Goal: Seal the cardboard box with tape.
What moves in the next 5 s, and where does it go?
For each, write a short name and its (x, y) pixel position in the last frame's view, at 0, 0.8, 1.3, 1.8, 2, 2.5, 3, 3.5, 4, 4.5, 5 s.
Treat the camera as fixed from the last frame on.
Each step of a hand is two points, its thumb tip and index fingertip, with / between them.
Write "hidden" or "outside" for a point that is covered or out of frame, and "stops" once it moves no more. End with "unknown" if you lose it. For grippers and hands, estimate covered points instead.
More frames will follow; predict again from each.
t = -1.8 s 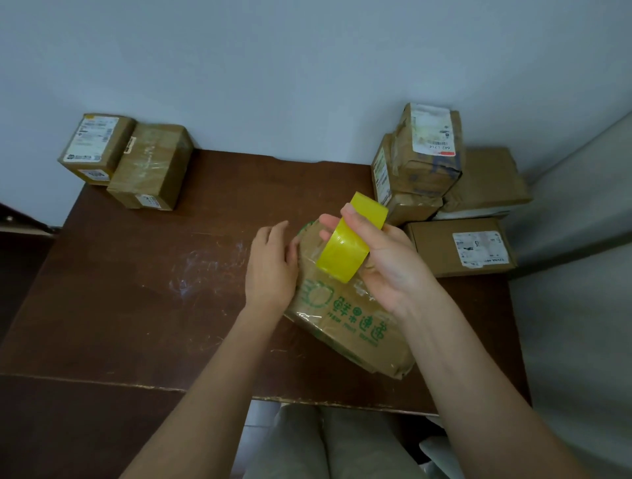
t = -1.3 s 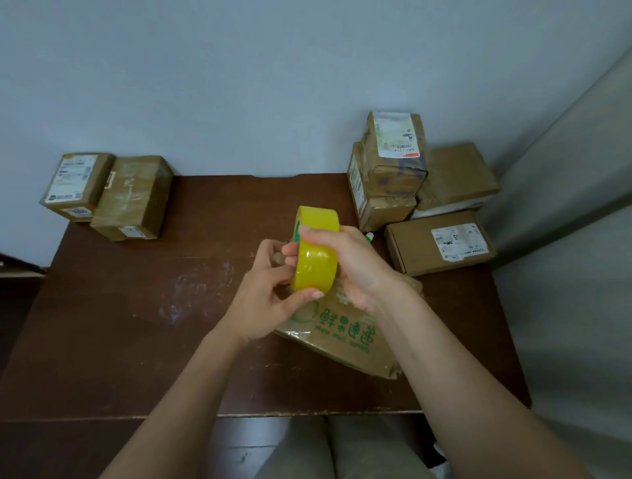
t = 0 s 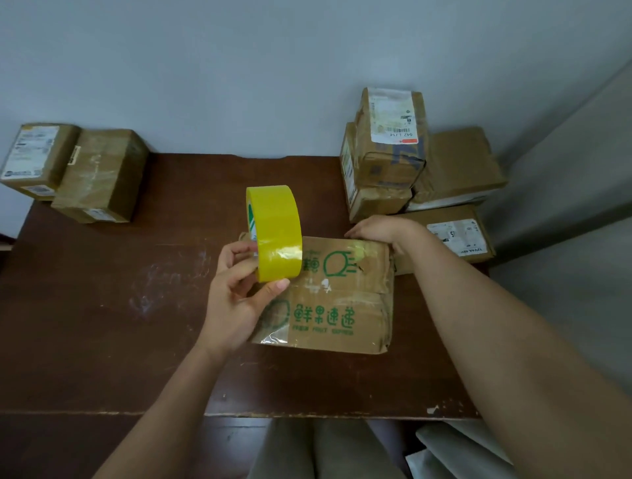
yellow tape roll: (274, 232) (273, 231) (272, 231) (272, 233) (277, 229) (303, 225) (277, 219) (286, 221) (280, 212) stops
green utility knife: hidden hidden (359, 203) (340, 341) (320, 352) (321, 346) (344, 304) (353, 307) (303, 303) (298, 299) (331, 298)
left hand: (284, 280)/(284, 261) (287, 277)/(281, 258) (282, 280)/(279, 263) (281, 280)/(273, 258) (284, 274)/(277, 252) (295, 272)/(289, 246) (281, 270)/(274, 246) (292, 274)/(272, 260) (282, 263)/(266, 246) stops
right hand: (349, 236)/(346, 240) (353, 232)/(353, 229) (355, 192)/(349, 188) (336, 333)/(333, 332) (308, 346)/(308, 336) (313, 328)/(309, 339) (337, 294)/(335, 295) (340, 295)/(337, 313) (297, 293)/(295, 304) (286, 295)/(288, 295) (318, 289)/(316, 290)

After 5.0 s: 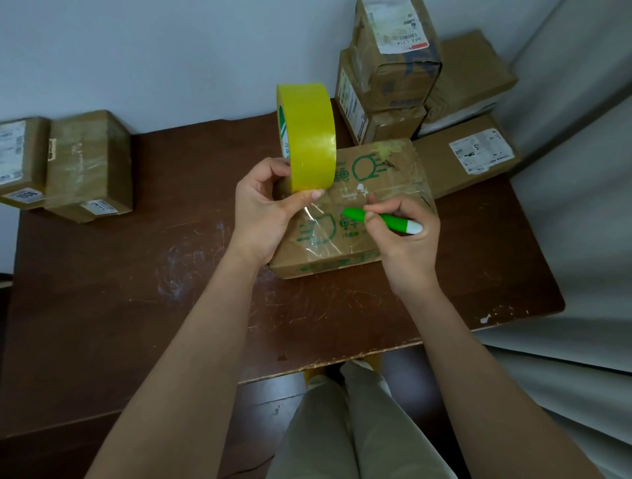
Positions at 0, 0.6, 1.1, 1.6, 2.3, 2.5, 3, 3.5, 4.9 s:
yellow tape roll: (307, 137) (263, 130) (268, 95) (468, 107) (559, 211) (556, 234) (573, 222) (536, 212) (509, 222)
green utility knife: (381, 220) (380, 217) (443, 174) (427, 269) (439, 280) stops
left hand: (319, 195)/(298, 180) (302, 180)/(286, 163) (310, 152)/(288, 120) (465, 181)/(450, 146) (539, 255)/(540, 231) (538, 276)/(516, 225) (514, 273)/(505, 271) (463, 236)/(459, 248) (486, 194)/(481, 187)
right hand: (366, 212)/(367, 211) (367, 209)/(367, 211) (434, 177)/(442, 167) (423, 277)/(429, 269) (597, 206)/(554, 200) (559, 233)/(545, 226) (533, 248)/(560, 236) (490, 233)/(515, 223) (495, 258)/(516, 250)

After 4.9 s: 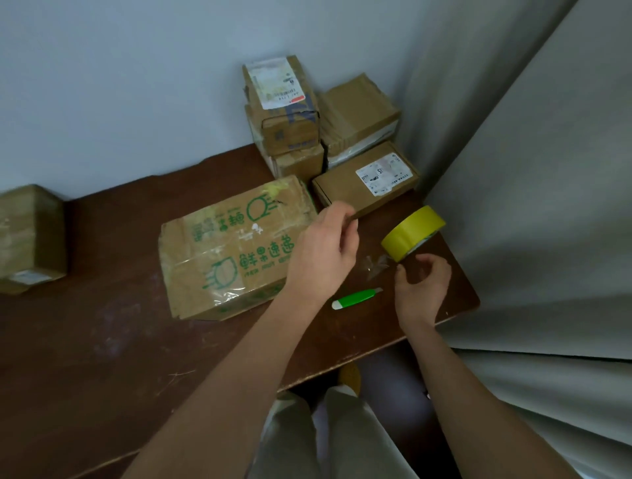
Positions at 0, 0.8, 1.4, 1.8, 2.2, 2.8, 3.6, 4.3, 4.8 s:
cardboard box with green print: (237, 250) (246, 248) (256, 239) (260, 240) (257, 241) (248, 240) stops
left hand: (353, 220)/(351, 214) (190, 247)/(175, 234) (240, 215)/(197, 189) (238, 198)/(215, 208) (225, 175)/(214, 207) (185, 199)/(184, 231) (184, 201)/(181, 234) (185, 203)/(183, 233) (245, 216)/(213, 203)
right hand: (401, 269)/(416, 259) (280, 200)/(296, 182) (288, 209)/(308, 193) (285, 208)/(307, 192) (285, 207)/(305, 190) (218, 237)/(221, 213) (233, 250)/(210, 240) (233, 254)/(214, 241) (282, 191)/(300, 180)

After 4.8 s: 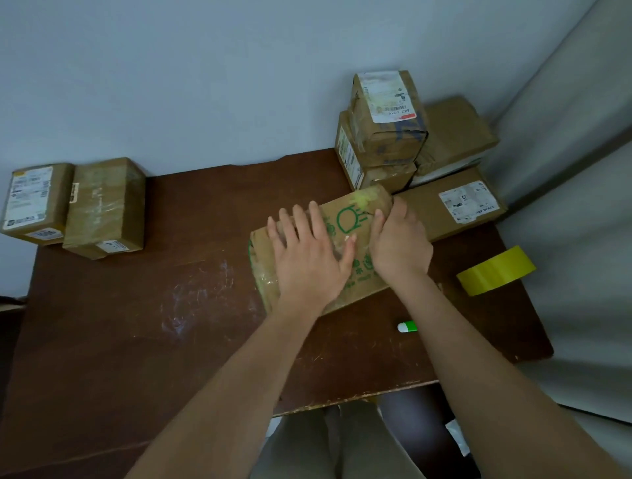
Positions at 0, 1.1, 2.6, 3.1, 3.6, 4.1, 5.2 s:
cardboard box with green print: (334, 252) (316, 275) (326, 281) (322, 281) (325, 288) (320, 285) (278, 291)
left hand: (345, 229)/(309, 209) (319, 197)/(301, 224) (335, 234)/(304, 238) (288, 203)/(280, 248) (300, 244)/(270, 220) (255, 216)/(266, 227) (248, 245)/(249, 264)
right hand: (382, 208)/(396, 198) (375, 237)/(394, 229) (378, 243)/(397, 234) (382, 254)/(399, 239) (416, 279)/(404, 266) (415, 258)/(397, 257) (356, 268)/(335, 279)

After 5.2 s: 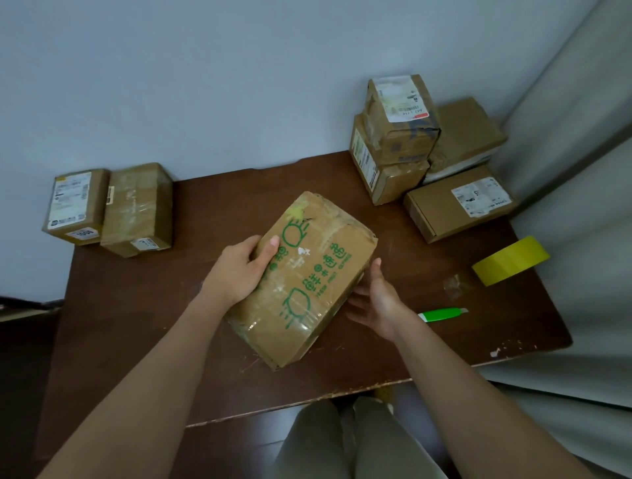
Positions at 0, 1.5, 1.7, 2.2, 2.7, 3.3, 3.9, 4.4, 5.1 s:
cardboard box with green print: (304, 278) (322, 271) (321, 270) (326, 268) (327, 264) (340, 255) (335, 246) stops
yellow tape roll: (511, 261) (511, 261) (511, 261) (511, 261) (511, 261) (511, 261) (511, 261) (518, 254) (565, 249)
left hand: (276, 235)/(276, 254) (355, 247)/(362, 241) (354, 245)/(362, 244) (363, 248)/(373, 244) (329, 230)/(331, 211) (305, 205)/(287, 207) (433, 267)/(428, 247) (451, 302)/(447, 291) (487, 279)/(479, 270)
right hand: (376, 258)/(354, 272) (392, 260)/(378, 241) (385, 251)/(377, 231) (397, 249)/(380, 240) (383, 284)/(371, 266) (375, 289)/(376, 281) (495, 281)/(525, 281) (481, 255)/(485, 257) (542, 234)/(523, 246)

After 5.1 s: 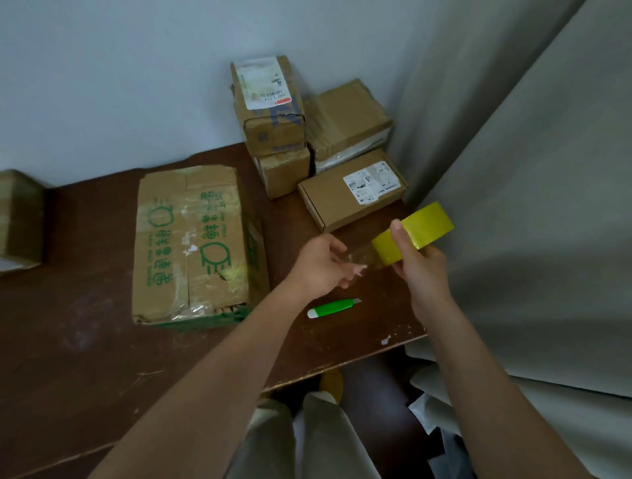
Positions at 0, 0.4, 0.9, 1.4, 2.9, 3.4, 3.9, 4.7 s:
yellow tape roll: (413, 232) (370, 272) (306, 231) (292, 230) (249, 252) (215, 242) (203, 265) (202, 266)
left hand: (356, 268)/(350, 259) (304, 273)/(303, 282) (177, 232)/(185, 240) (149, 242)/(156, 252) (130, 255)/(131, 258) (98, 267)/(95, 281) (106, 273)/(110, 290) (116, 266)/(122, 280)
right hand: (392, 218)/(390, 231) (366, 238)/(390, 264) (300, 199)/(300, 218) (259, 237)/(269, 210) (209, 275)/(218, 236) (190, 239)/(199, 248) (190, 257)/(193, 268) (185, 259)/(191, 282)

